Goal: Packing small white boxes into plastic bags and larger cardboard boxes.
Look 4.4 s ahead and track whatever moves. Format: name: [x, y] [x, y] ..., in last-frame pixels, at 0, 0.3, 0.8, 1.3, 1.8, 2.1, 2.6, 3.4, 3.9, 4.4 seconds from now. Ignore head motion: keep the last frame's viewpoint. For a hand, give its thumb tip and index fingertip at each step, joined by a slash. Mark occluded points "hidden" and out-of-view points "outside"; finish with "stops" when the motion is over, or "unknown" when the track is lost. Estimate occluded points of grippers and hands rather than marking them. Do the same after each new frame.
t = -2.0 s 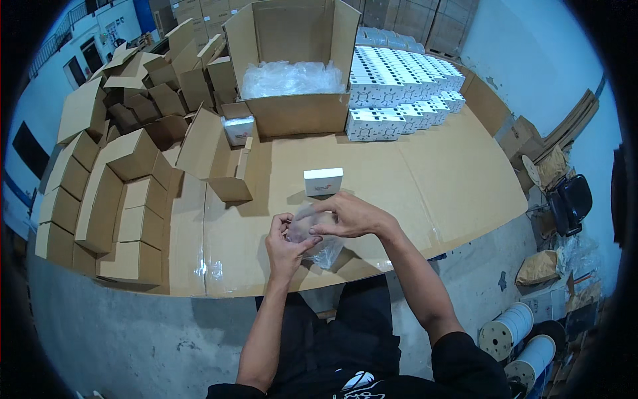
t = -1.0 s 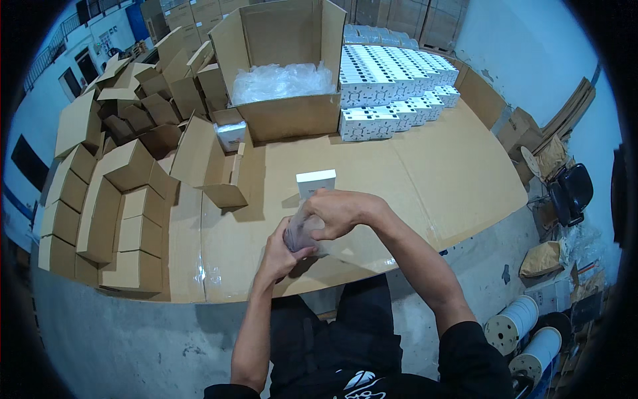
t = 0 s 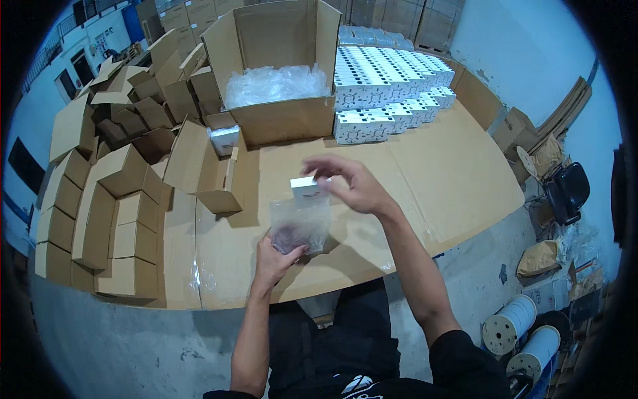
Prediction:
small white box with red logo: [309, 190] [310, 190] [315, 159] [309, 184] [303, 202] [302, 205] [299, 207] [304, 215] [304, 212] [304, 209]
clear plastic bag: [301, 225] [299, 226] [302, 227] [301, 226] [303, 226] [305, 227] [303, 224] [303, 211] stops
left hand: [306, 249]/[294, 227] [308, 247]/[292, 225] [307, 248]/[295, 226] [307, 246]/[292, 221] [307, 244]/[288, 220] [297, 230]/[290, 215] [288, 212]/[282, 204] [276, 198]/[284, 188] [291, 202]/[290, 191] [293, 204]/[293, 196]
right hand: [320, 194]/[305, 166] [325, 192]/[316, 172] [335, 169]/[341, 165] [333, 184]/[339, 178] [322, 191]/[327, 185] [319, 191]/[323, 184] [321, 188]/[318, 184] [321, 192]/[313, 181] [316, 207]/[313, 193] [319, 208]/[314, 193]

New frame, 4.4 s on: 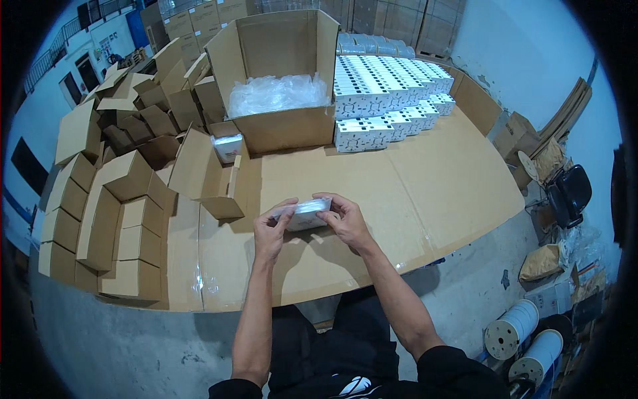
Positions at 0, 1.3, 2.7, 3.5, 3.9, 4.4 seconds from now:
small white box with red logo: [304, 215] [304, 211] [301, 217] [230, 133] [228, 151] [227, 150]
clear plastic bag: [303, 214] [303, 208] [300, 217] [230, 132] [226, 151] [226, 149]
left hand: [293, 210]/[294, 203] [281, 191]/[279, 197] [302, 217]/[297, 206] [294, 252]/[280, 230] [295, 251]/[281, 230] unknown
right hand: [319, 214]/[314, 200] [316, 201]/[310, 191] [317, 211]/[313, 198] [254, 129]/[251, 121] [242, 141]/[237, 137] [241, 151]/[235, 138]

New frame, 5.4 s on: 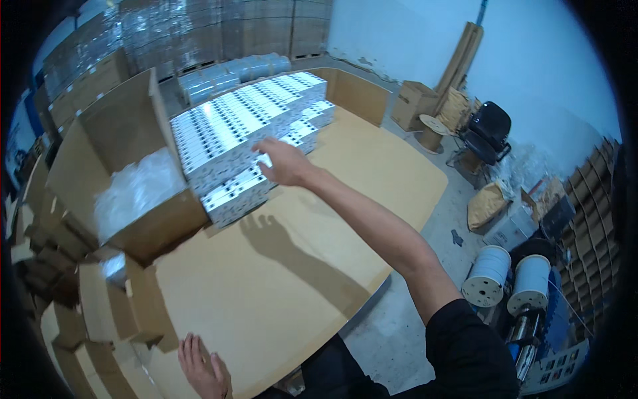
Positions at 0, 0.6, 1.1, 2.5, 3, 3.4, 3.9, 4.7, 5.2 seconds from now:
small white box with red logo: hidden hidden [323, 87] [251, 224] [199, 273] [202, 276] [202, 278] [198, 282] [198, 282]
left hand: [215, 356]/[199, 340] [211, 361]/[195, 347] [207, 342]/[195, 325] [207, 311]/[205, 303] [198, 284]/[193, 273] [200, 290]/[190, 276] [201, 289]/[188, 276] [152, 160]/[146, 152] [154, 136]/[153, 138]
right hand: [261, 167]/[255, 151] [329, 106]/[329, 92] [325, 96]/[323, 83] [265, 224]/[260, 213] [223, 278]/[215, 271] [223, 275]/[216, 252] [227, 278]/[217, 255] [241, 278]/[233, 257] [243, 276]/[236, 257]

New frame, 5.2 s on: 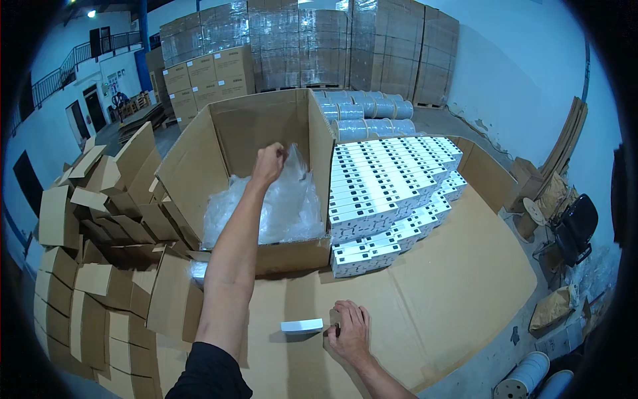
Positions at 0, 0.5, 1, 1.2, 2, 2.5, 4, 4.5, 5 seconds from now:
clear plastic bag: [290, 168] [262, 186] [294, 354] [297, 356] [296, 362] [297, 361] [291, 375] [289, 371] [284, 365]
left hand: [284, 157]/[283, 158] [240, 175]/[235, 177] [279, 348]/[273, 346] [291, 351]/[277, 345] [299, 358]/[284, 347] [302, 367]/[284, 349] [281, 374]/[265, 344] [265, 365]/[263, 350] [299, 373]/[286, 351]
right hand: [336, 328]/[337, 309] [337, 321]/[338, 307] [322, 350]/[318, 348] [308, 357]/[311, 358] [306, 359]/[306, 350] [303, 357]/[302, 345] [282, 365]/[281, 365] [279, 358]/[275, 358] [268, 360]/[274, 359]

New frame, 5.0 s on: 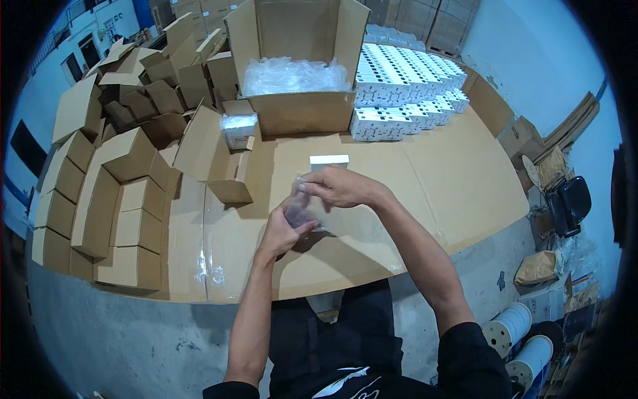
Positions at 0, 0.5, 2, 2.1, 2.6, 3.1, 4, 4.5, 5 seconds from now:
small white box with red logo: [329, 164] [329, 164] [329, 164] [329, 164] [329, 164] [329, 164] [333, 163] [331, 148] [328, 161]
clear plastic bag: [308, 209] [308, 206] [310, 203] [310, 203] [314, 199] [313, 197] [312, 194] [313, 196] [316, 197]
left hand: [319, 225]/[307, 204] [318, 227]/[310, 208] [319, 224]/[310, 202] [319, 224]/[310, 202] [320, 220]/[311, 196] [321, 218]/[305, 192] [319, 216]/[303, 187] [320, 219]/[305, 187] [319, 217]/[304, 193]
right hand: [299, 186]/[300, 197] [303, 197]/[294, 185] [314, 209]/[299, 186] [321, 201]/[305, 179] [335, 186]/[326, 160] [322, 192]/[315, 178] [345, 170]/[345, 155] [353, 158]/[357, 157] [350, 161]/[357, 157]

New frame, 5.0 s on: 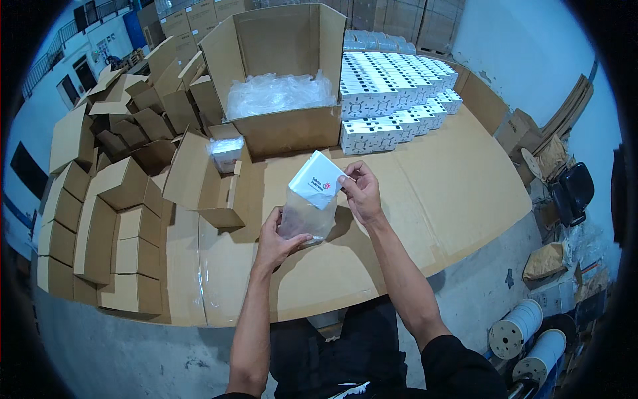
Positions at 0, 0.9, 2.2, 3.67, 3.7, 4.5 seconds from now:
small white box with red logo: [317, 180] [309, 196] [306, 200] [309, 213] stops
clear plastic bag: [308, 216] [306, 216] [305, 199] [308, 212] stops
left hand: [312, 237]/[296, 214] [311, 233]/[295, 209] [285, 184]/[288, 174] [293, 205]/[294, 201] [293, 205]/[294, 202] [291, 197]/[284, 203]
right hand: [339, 178]/[346, 173] [327, 186]/[331, 183] [318, 191]/[311, 186] [322, 209]/[318, 200] [323, 208]/[319, 200] [325, 196]/[324, 183]

